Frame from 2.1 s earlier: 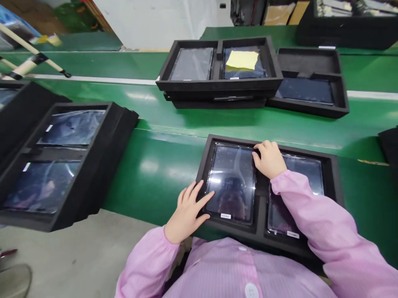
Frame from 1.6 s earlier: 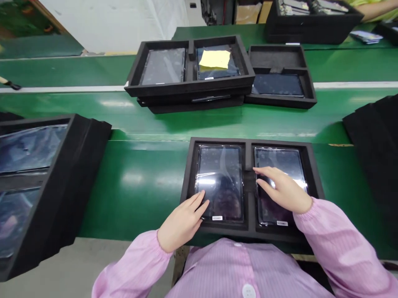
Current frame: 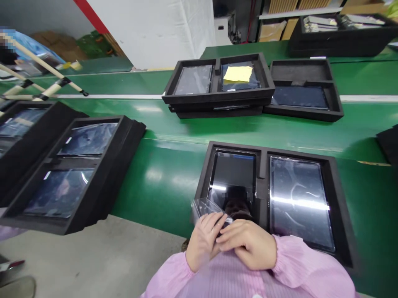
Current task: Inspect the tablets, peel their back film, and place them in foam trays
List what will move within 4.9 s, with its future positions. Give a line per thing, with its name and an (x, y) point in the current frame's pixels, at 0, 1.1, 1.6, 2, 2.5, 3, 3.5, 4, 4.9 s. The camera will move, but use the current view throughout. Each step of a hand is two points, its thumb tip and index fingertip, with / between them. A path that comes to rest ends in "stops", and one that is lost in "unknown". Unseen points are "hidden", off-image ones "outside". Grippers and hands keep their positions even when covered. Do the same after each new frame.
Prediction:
left hand: (224, 236)/(226, 217) (215, 201)/(220, 197) (267, 225)/(270, 212) (275, 231)/(280, 227) (281, 226)/(277, 228) (282, 224)/(278, 230) (275, 233)/(276, 232) (266, 229)/(281, 227) (220, 197)/(214, 181)
right hand: (236, 244)/(216, 256) (249, 215)/(236, 199) (312, 209)/(306, 193) (340, 217)/(330, 203) (359, 226)/(344, 215) (361, 228)/(344, 217) (326, 218)/(327, 200) (283, 240)/(264, 238) (300, 206)/(317, 195)

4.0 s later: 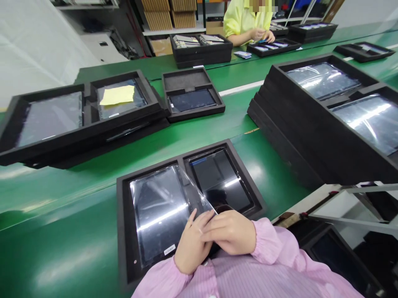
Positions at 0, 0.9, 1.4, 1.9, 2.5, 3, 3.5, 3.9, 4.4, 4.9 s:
grey tablet in clear film: (161, 212) (161, 212) (162, 215) (160, 216) (152, 205) (141, 191) (77, 269) (104, 252) (114, 241) (118, 235)
grey tablet in clear film: (220, 183) (220, 183) (220, 189) (207, 194) (157, 224) (149, 226) (58, 294) (79, 276) (90, 262) (91, 258)
left hand: (208, 228)/(220, 216) (157, 231)/(143, 219) (133, 229)/(131, 219) (142, 217)/(154, 214) (143, 225)/(154, 213) (124, 253)/(140, 229) unknown
right hand: (211, 233)/(198, 245) (227, 187)/(234, 171) (236, 178)/(239, 165) (220, 184)/(220, 178) (169, 211)/(177, 206) (158, 196)/(166, 189) (119, 262)/(69, 252) (133, 241)/(98, 229) (148, 219)/(106, 220) (151, 216)/(112, 214)

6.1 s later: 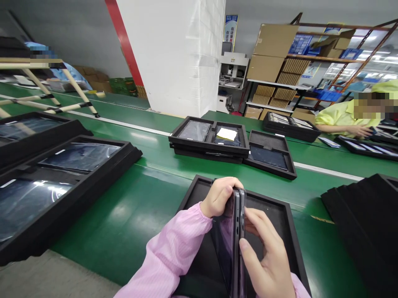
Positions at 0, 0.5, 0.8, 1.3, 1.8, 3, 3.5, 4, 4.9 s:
grey tablet in clear film: (242, 242) (222, 233) (225, 214) (224, 216) (223, 218) (237, 239) (236, 244) (236, 237) (235, 225)
grey tablet in clear film: (234, 243) (214, 235) (218, 215) (217, 217) (217, 219) (229, 240) (228, 245) (228, 238) (227, 225)
left hand: (231, 188)/(240, 200) (208, 168)/(213, 182) (213, 153)/(218, 168) (212, 155)/(217, 170) (211, 156)/(218, 171) (222, 177)/(237, 176) (218, 185)/(229, 179) unknown
right hand: (241, 237)/(237, 209) (218, 276)/(218, 218) (224, 252)/(224, 204) (227, 237)/(225, 201) (229, 239)/(218, 208) (231, 222)/(219, 206) (222, 236)/(216, 206) unknown

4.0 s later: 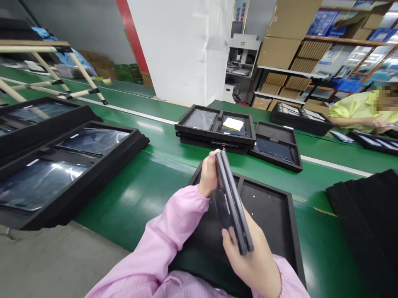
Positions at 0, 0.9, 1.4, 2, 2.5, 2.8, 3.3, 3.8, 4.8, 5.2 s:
grey tablet in clear film: (239, 220) (239, 209) (239, 210) (237, 223) (227, 227) (222, 202) (227, 198) (229, 204) (246, 223) (243, 223)
grey tablet in clear film: (232, 220) (231, 208) (231, 210) (229, 223) (220, 228) (216, 202) (221, 198) (222, 204) (239, 221) (236, 222)

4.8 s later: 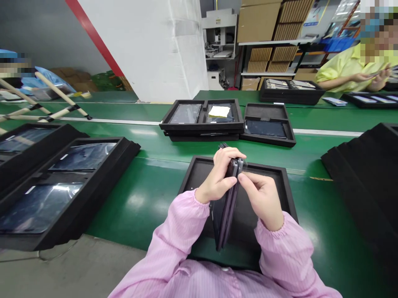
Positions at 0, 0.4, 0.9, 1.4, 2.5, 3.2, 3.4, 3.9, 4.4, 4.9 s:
grey tablet in clear film: (232, 203) (228, 204) (205, 192) (212, 195) (223, 188) (215, 182) stops
grey tablet in clear film: (225, 203) (222, 204) (202, 193) (209, 198) (220, 193) hidden hidden hidden hidden hidden
left hand: (238, 178)/(245, 158) (237, 183)/(243, 165) (199, 150)/(206, 143) (198, 146)/(197, 154) (193, 158)/(206, 163) (205, 208)/(210, 191) stops

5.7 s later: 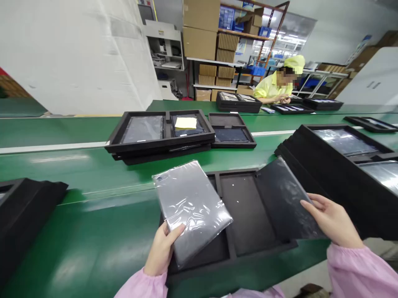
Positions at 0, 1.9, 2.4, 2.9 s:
grey tablet in clear film: (289, 200) (260, 201) stops
grey tablet in clear film: (192, 210) (216, 211) (219, 214) (239, 209)
left hand: (187, 222)/(185, 216) (202, 248)/(204, 240) (199, 249)/(205, 231) (205, 229)/(211, 212)

